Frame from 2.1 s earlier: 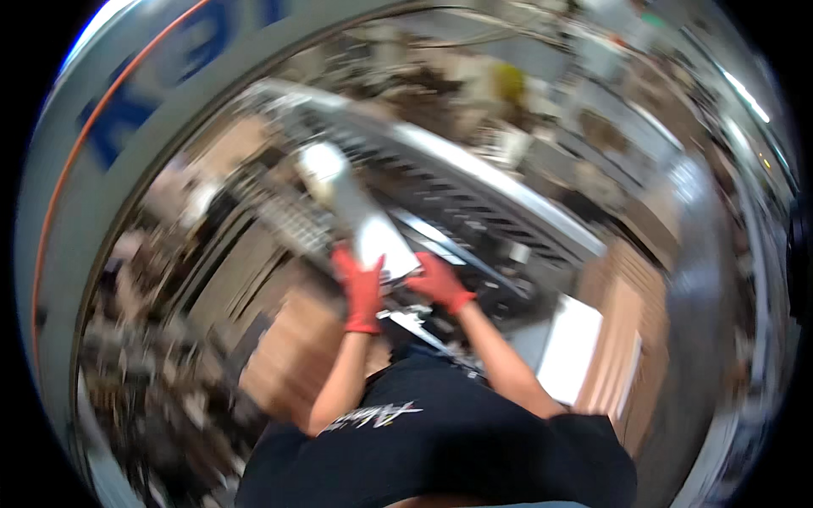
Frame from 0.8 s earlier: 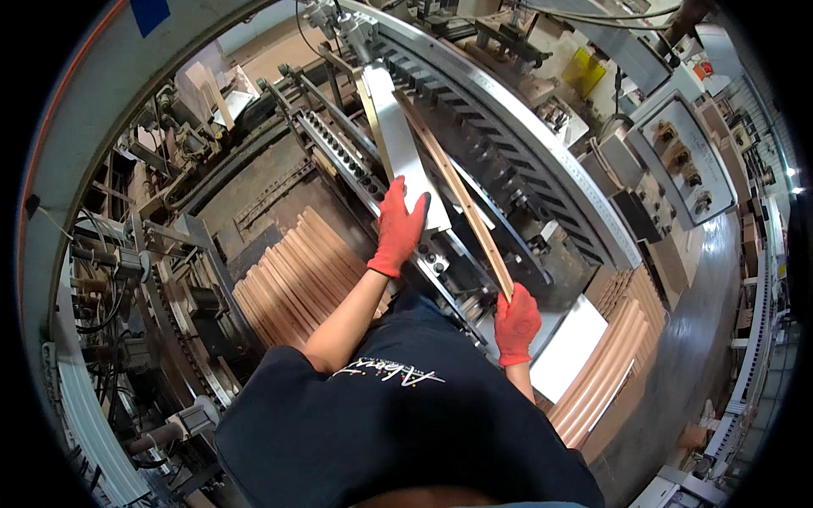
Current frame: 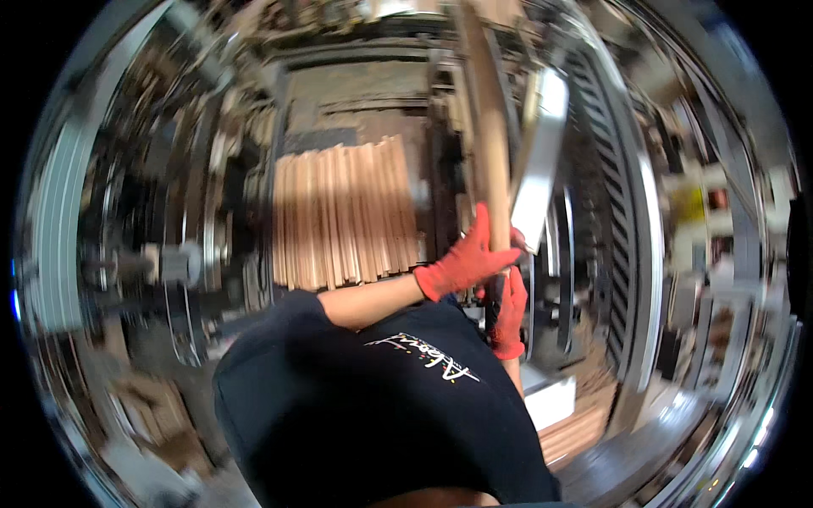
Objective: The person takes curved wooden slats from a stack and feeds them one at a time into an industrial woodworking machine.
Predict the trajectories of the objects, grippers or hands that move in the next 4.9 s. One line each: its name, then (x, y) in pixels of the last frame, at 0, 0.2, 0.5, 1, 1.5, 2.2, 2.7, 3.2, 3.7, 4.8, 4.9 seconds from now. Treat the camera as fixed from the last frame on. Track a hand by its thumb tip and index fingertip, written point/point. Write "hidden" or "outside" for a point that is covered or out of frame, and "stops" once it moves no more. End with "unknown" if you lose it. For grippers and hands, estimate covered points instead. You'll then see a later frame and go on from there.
curved wooden slat: (490, 140) (453, 114) (359, 180) (336, 210) (334, 224) hidden hidden hidden hidden hidden hidden
curved wooden slat: hidden hidden hidden hidden hidden hidden (537, 433) (536, 416) (535, 410) (551, 248) (550, 243)
left hand: (509, 237)/(505, 209) (437, 204)/(427, 189) (359, 224)/(353, 221) (346, 241)/(337, 238) (350, 263)/(340, 262) (399, 195)/(391, 181) (467, 151)/(461, 131) (481, 181)/(480, 160) (508, 196)/(514, 173) (566, 264)/(571, 238) (565, 260)/(568, 232)
right hand: (497, 277)/(495, 269) (482, 268)/(490, 256) (496, 289)/(508, 275) (497, 297)/(508, 286) (501, 303)/(511, 294) (511, 319)/(518, 318) (500, 431)/(510, 442) (474, 415)/(481, 425) (469, 414)/(475, 423) (510, 381)/(527, 384) (507, 376)/(528, 377)

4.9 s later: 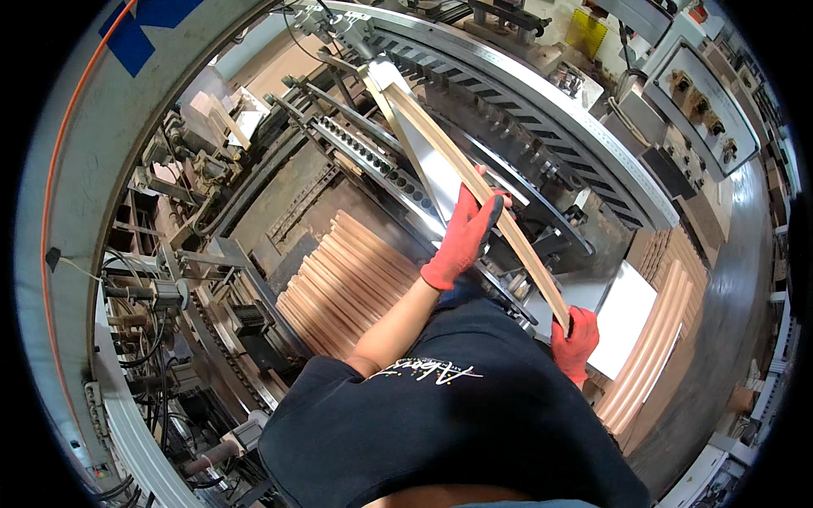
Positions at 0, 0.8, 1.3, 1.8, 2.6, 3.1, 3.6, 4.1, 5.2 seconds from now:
metal-topped wooden jig: (417, 150) (417, 134) (402, 135) (414, 132) (455, 115) (455, 105) (478, 106) (463, 114) (462, 120)
curved wooden slat: (483, 193) (464, 132) (436, 126) (439, 133) hidden hidden hidden hidden hidden
left hand: (498, 198)/(485, 171) (448, 163)/(410, 145) (439, 172)/(402, 158) (451, 169)/(417, 152) (466, 126)/(435, 125) (467, 104)/(433, 108) (473, 102)/(434, 104) (445, 100)/(419, 115) (420, 106)/(420, 116)
right hand: (559, 319)/(573, 306) (515, 226)/(520, 204) (471, 186)/(473, 174) (474, 177)/(472, 173) (523, 158)/(535, 159) (539, 164)/(539, 170) (535, 167)/(535, 159) (535, 179)/(538, 178) (541, 187)/(540, 191)

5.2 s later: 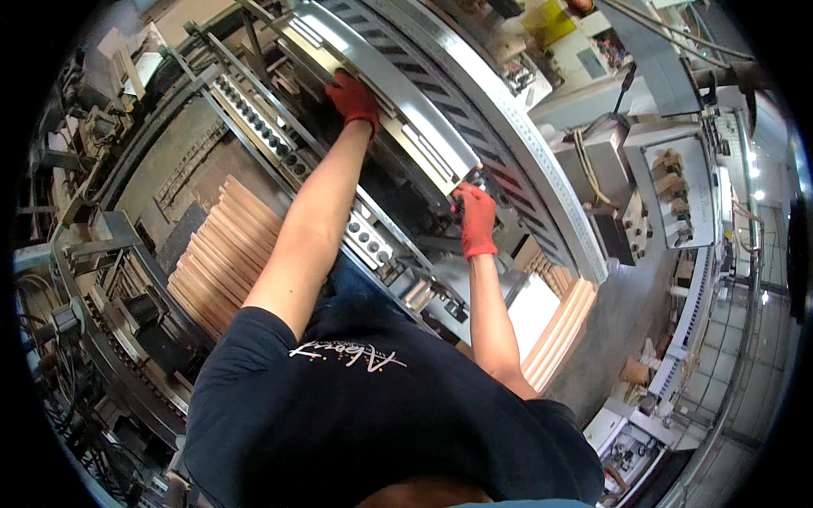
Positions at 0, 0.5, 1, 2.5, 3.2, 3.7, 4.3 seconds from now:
metal-topped wooden jig: (387, 99) (387, 91) (385, 89) (393, 96) (404, 98) (430, 113) (392, 108)
left hand: (341, 72)/(337, 81) (354, 68)/(336, 85) (350, 68)/(338, 85) (345, 96)/(343, 100) (343, 73)/(340, 90) (339, 73)/(338, 93) (334, 74)/(337, 92)
right hand: (463, 194)/(460, 197) (463, 196)/(464, 193) (459, 254)/(463, 238) (419, 209)/(434, 194) (432, 266)/(443, 249) (446, 196)/(454, 188) (427, 270)/(437, 256)

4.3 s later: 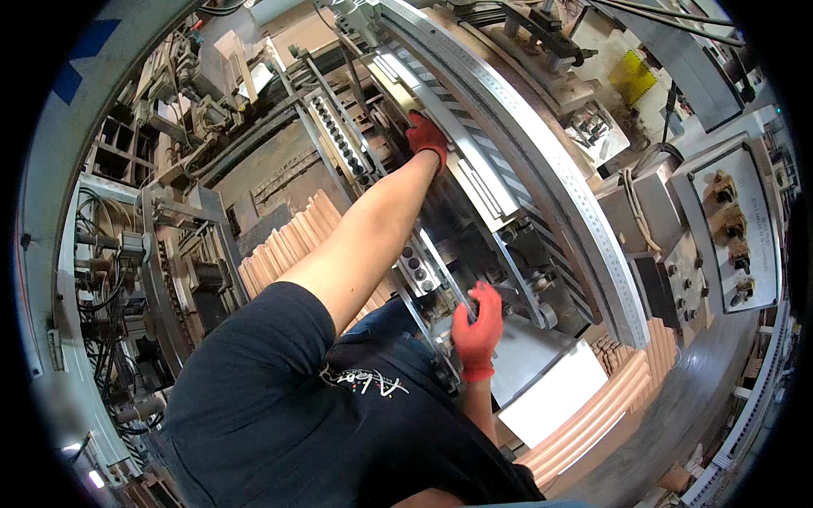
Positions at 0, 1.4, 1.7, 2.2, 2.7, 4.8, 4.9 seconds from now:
metal-topped wooden jig: (448, 140) (453, 142) (451, 142) (405, 149) stops
curved wooden slat: hidden hidden hidden hidden hidden (425, 216) (432, 231)
left hand: (412, 110)/(418, 129) (409, 107)/(419, 125) (409, 106)/(420, 125) (411, 118)/(427, 126) (470, 190)/(467, 200) (386, 208)/(398, 184) (384, 213)/(394, 183)
right hand: (464, 304)/(476, 292) (453, 303)/(462, 301) (452, 303)/(462, 300) (451, 296)/(459, 298) (460, 286)/(474, 279) (486, 350)/(499, 340) (492, 353)/(505, 343)

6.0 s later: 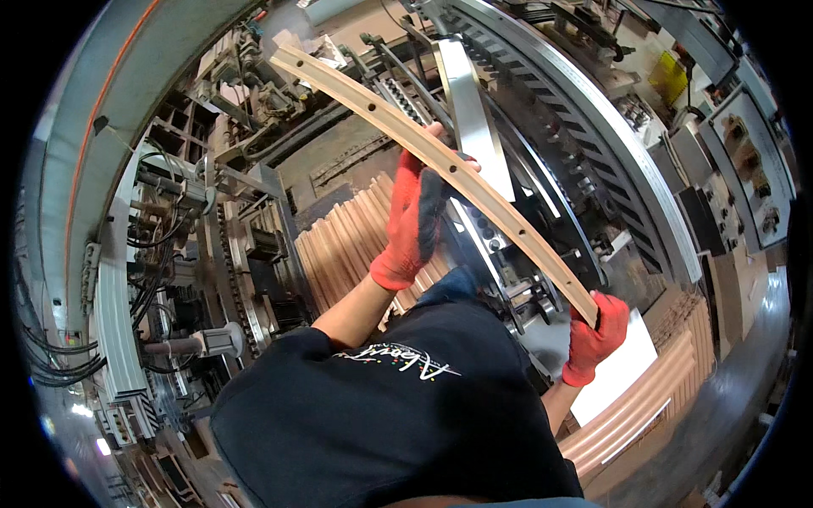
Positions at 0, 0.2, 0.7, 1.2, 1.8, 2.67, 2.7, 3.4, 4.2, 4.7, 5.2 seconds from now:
curved wooden slat: (453, 168) (458, 169) (451, 171) (480, 179) (473, 196) (523, 246) (525, 246) (530, 245) (498, 215) (551, 262) (561, 250)
left hand: (434, 168)/(437, 130) (436, 169)/(439, 131) (440, 180)/(437, 136) (481, 176)/(480, 183) (483, 217)/(477, 168) (446, 217)/(446, 162) (444, 214)/(445, 161) (421, 182)/(435, 153) (492, 193)/(493, 180) (556, 253)/(538, 222) (556, 239)/(561, 232)
right hand: (577, 304)/(595, 294) (579, 305)/(596, 295) (576, 304)/(594, 296) (514, 322)/(510, 311) (605, 301)/(630, 291) (610, 307)/(675, 346) (611, 307)/(676, 351) (607, 314)/(677, 360) (562, 333)/(583, 323) (537, 361)/(552, 354) (561, 374)/(581, 374)

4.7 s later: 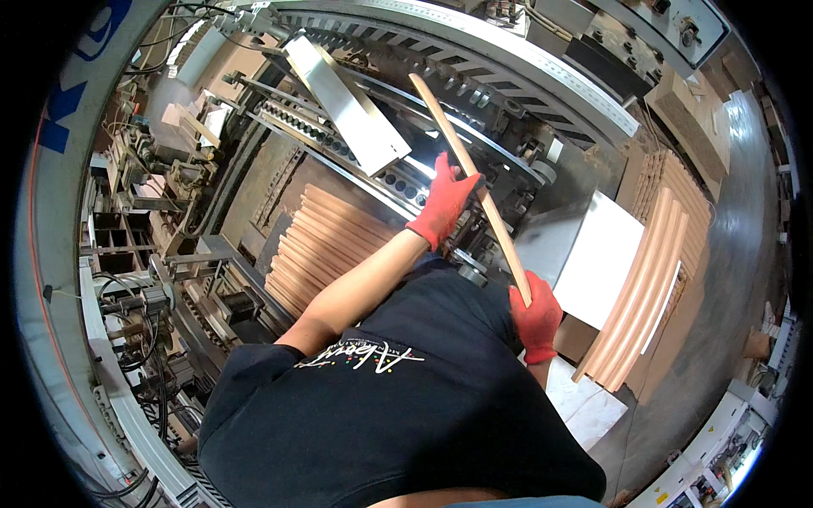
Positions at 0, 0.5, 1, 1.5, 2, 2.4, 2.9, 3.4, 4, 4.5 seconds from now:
curved wooden slat: (480, 188) (474, 173) (436, 218) (430, 221) (446, 215) (448, 205) (464, 209) (459, 198) (455, 192) (260, 198)
left hand: (479, 177)/(451, 156) (458, 166)/(464, 156) (433, 239)/(429, 188) (427, 245)/(419, 186) (422, 238)/(411, 179) (407, 234)/(394, 172) (386, 223)/(343, 150) (292, 175)/(264, 155) (279, 186)/(285, 170) (330, 180)/(334, 177)
right hand: (515, 289)/(528, 275) (545, 291)/(564, 282) (624, 258)/(644, 281) (615, 248)/(640, 267) (611, 241)/(633, 255) (610, 239)/(631, 249) (605, 241)/(625, 249) (607, 244)/(644, 256) (601, 236)/(639, 236) (439, 233)/(432, 204)

